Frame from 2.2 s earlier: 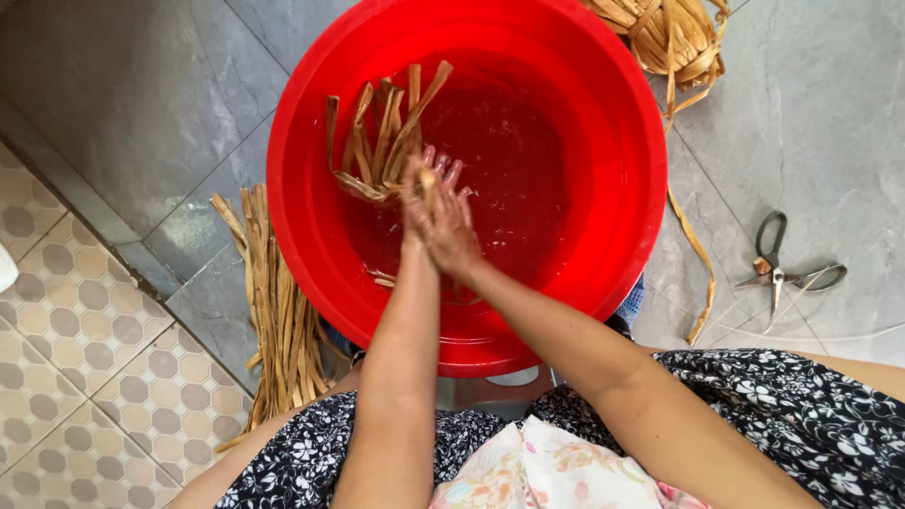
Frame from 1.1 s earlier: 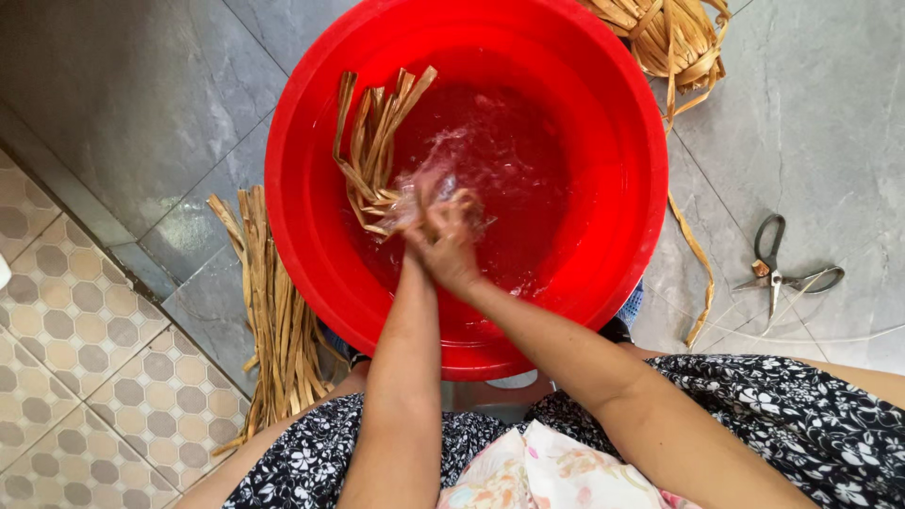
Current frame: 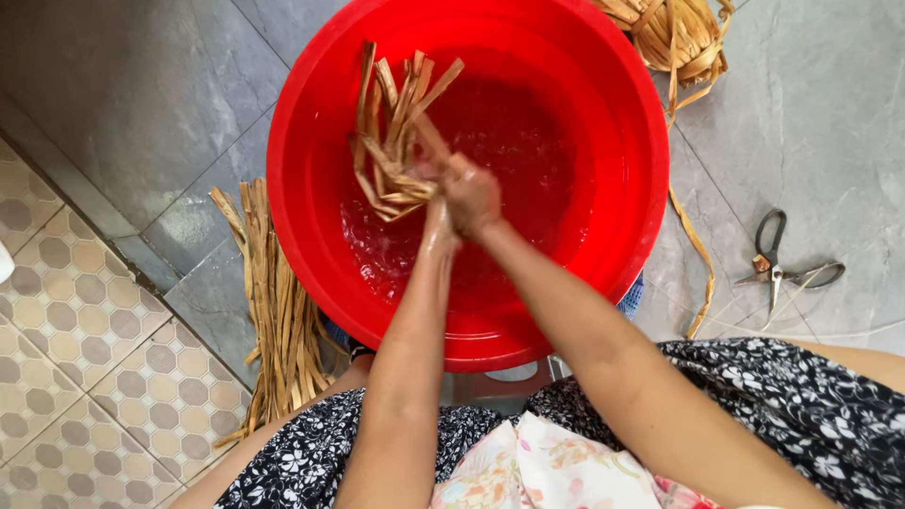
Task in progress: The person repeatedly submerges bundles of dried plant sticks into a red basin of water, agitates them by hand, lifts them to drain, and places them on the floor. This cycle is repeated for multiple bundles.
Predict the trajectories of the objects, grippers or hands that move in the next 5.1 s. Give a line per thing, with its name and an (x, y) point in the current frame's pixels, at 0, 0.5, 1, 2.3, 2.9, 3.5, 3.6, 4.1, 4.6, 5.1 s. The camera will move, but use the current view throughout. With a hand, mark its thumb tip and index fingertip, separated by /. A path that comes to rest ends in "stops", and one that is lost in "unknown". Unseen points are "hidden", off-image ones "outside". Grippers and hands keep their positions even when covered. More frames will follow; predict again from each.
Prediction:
bundle of dried tan plant stalks: (407, 177) (414, 185) (434, 172) (473, 210) (451, 197) (465, 200) (475, 210) (479, 214) (447, 117) (460, 144)
left hand: (449, 180)/(467, 183) (447, 190)/(453, 193) (480, 182)/(491, 189) (513, 250)/(497, 252) (384, 135)/(440, 126) (438, 149)/(463, 151) (434, 158)/(452, 153) (421, 148)/(455, 145) (406, 45)/(445, 22) (419, 60)/(453, 29)
right hand: (443, 168)/(438, 177) (484, 160)/(481, 168) (491, 159)/(492, 172) (446, 195)/(469, 153) (432, 166)/(435, 144) (433, 164)/(438, 133) (436, 169)/(440, 143) (464, 170)/(473, 158) (437, 105)/(449, 8) (455, 185)/(461, 157)

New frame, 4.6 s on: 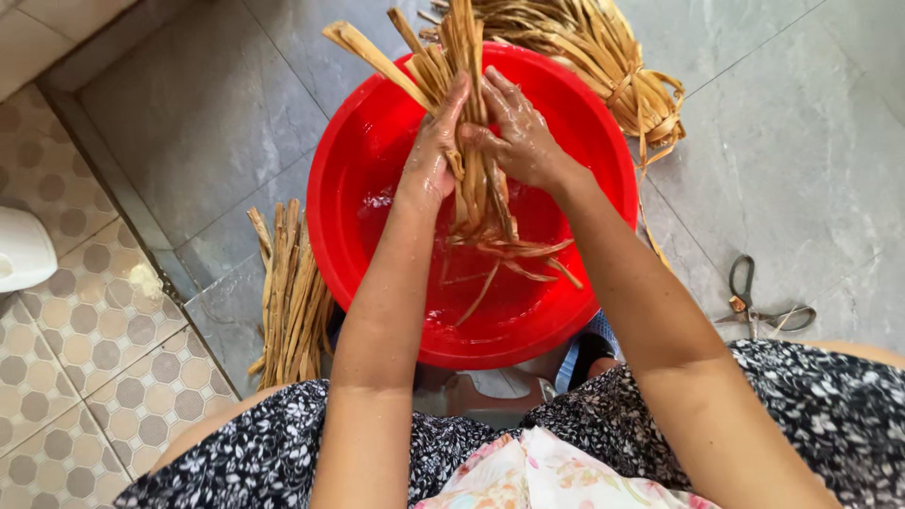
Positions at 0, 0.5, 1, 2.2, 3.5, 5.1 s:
bundle of dried tan plant stalks: (472, 141) (484, 145) (494, 166) (504, 181) hidden (558, 82)
left hand: (454, 81)/(477, 81) (464, 81)/(484, 79) (526, 184)/(526, 159) (537, 188)/(532, 165) (395, 163)/(361, 130) (452, 160)/(445, 167)
right hand: (466, 132)/(481, 74) (479, 166)/(484, 148) (526, 93)/(534, 79) (532, 127)/(513, 38) unknown

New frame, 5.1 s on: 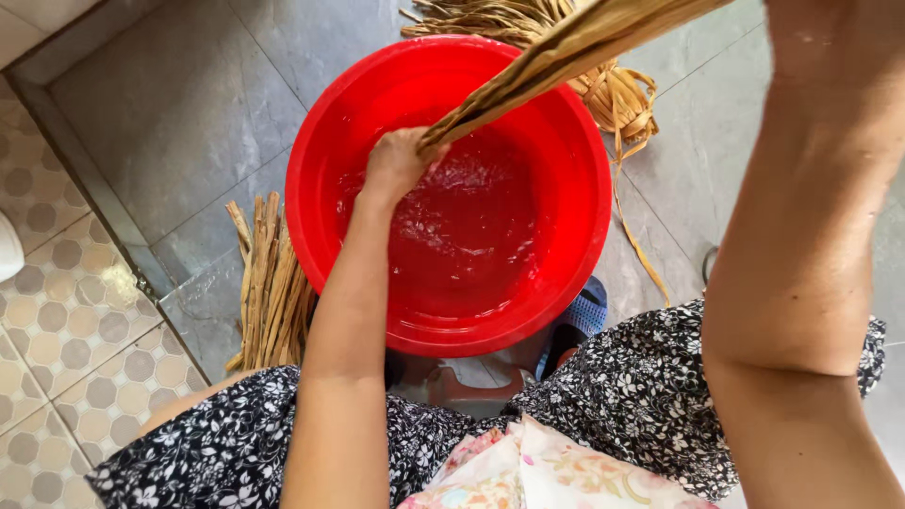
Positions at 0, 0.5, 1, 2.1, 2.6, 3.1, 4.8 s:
bundle of dried tan plant stalks: (544, 64) (468, 137) (448, 187) hidden (543, 100) (515, 116) (773, 171)
left hand: (441, 141)/(434, 149) (437, 194)/(421, 139) (450, 269)/(453, 240) (429, 193)/(419, 162) (560, 121)/(563, 55) (546, 110)/(541, 97) (419, 161)/(412, 141)

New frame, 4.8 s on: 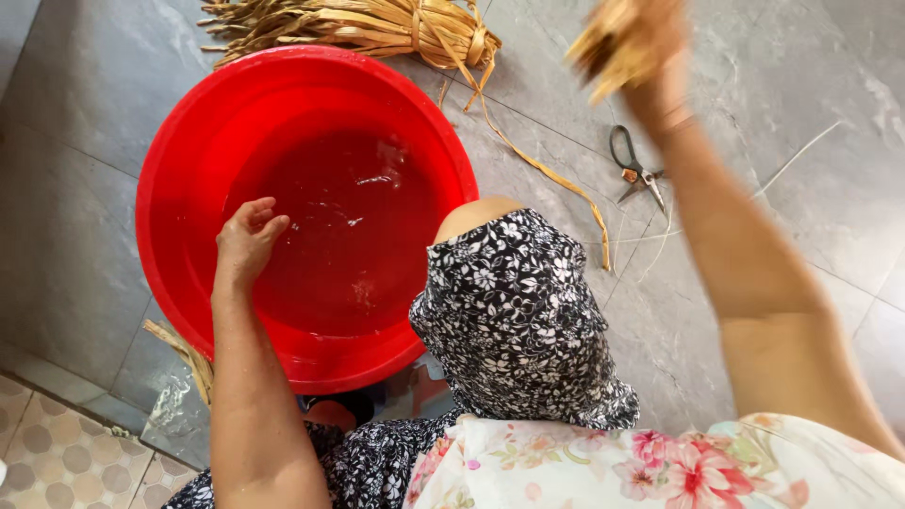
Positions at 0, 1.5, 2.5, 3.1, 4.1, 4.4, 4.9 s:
bundle of dried tan plant stalks: (617, 49) (555, 98) stops
bundle of dried tan plant stalks: hidden (275, 407) outside (370, 274) (408, 296) (405, 295) (413, 286)
left hand: (284, 217)/(269, 199) (282, 405)/(253, 416) (24, 344)/(6, 335) (399, 278)/(387, 264) (339, 245)/(370, 240) (347, 228)/(355, 229) (377, 233)/(383, 231)
right hand: (589, 60)/(603, 37) (324, 298)/(306, 287) (293, 278)/(275, 250) (392, 208)/(396, 202) (357, 230)/(367, 232) (360, 230)/(362, 220) (414, 204)/(410, 211)

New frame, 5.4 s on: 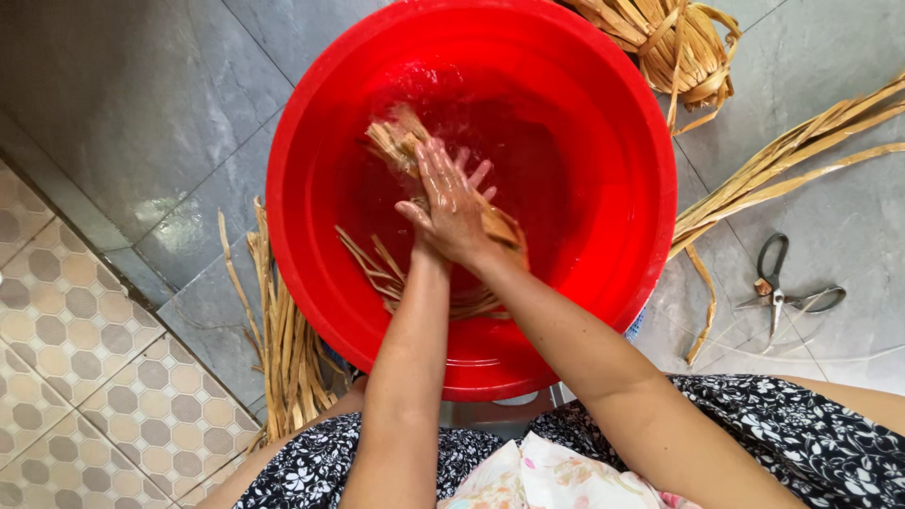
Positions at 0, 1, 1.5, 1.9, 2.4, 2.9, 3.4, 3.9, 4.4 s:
bundle of dried tan plant stalks: (495, 240) (523, 254) (507, 251) (501, 252) (451, 237) (470, 212) (455, 196) (485, 195) (425, 191)
left hand: (428, 172)/(455, 146) (473, 176)/(495, 178) (465, 162)/(495, 157) (491, 192)/(492, 192) (447, 176)/(432, 160) (437, 177)/(466, 175) (419, 164)/(461, 145) (505, 197)/(495, 194) (412, 161)/(415, 162)
right hand: (415, 179)/(431, 146) (561, 131)/(524, 140) (479, 134)/(480, 115) (476, 155)/(472, 156) (440, 246)/(453, 198) (464, 192)/(470, 176) (445, 180)/(461, 149) (508, 157)/(492, 163) (478, 227)/(474, 221)

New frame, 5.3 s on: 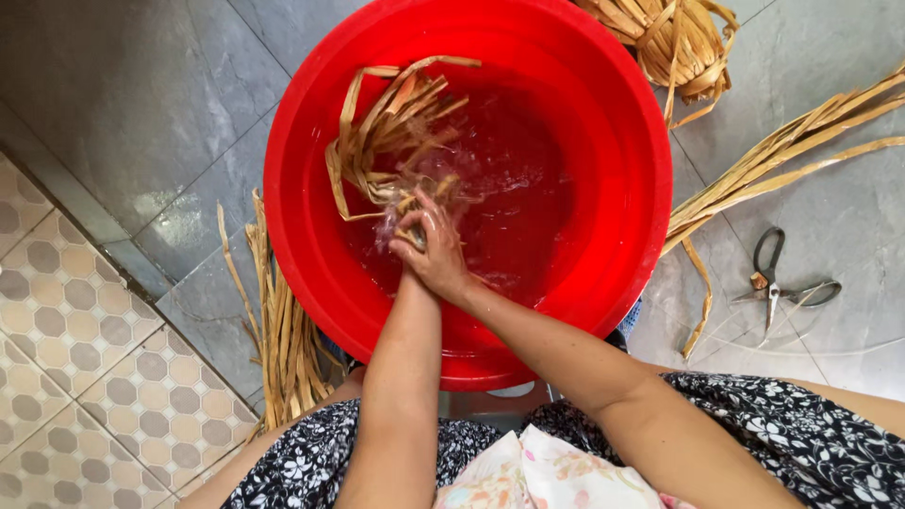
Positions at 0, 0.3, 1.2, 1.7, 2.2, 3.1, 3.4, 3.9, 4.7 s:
bundle of dried tan plant stalks: (389, 177) (399, 190) (377, 181) (385, 172) (391, 191) (409, 201) (418, 204) (442, 193) (490, 200)
left hand: (417, 204)/(434, 190) (448, 189)/(465, 178) (423, 203)/(441, 187) (425, 199)/(441, 173) (428, 195)/(432, 191) (462, 213)/(480, 216) (454, 217)/(459, 212) (485, 210)/(487, 223) (485, 248)/(491, 237)
right hand: (404, 235)/(412, 224) (448, 170)/(454, 158) (402, 233)/(412, 222) (409, 219)/(409, 183) (517, 200)/(518, 200) (456, 204)/(463, 191) (503, 188)/(504, 185) (501, 192)/(503, 188) (483, 204)/(478, 190)

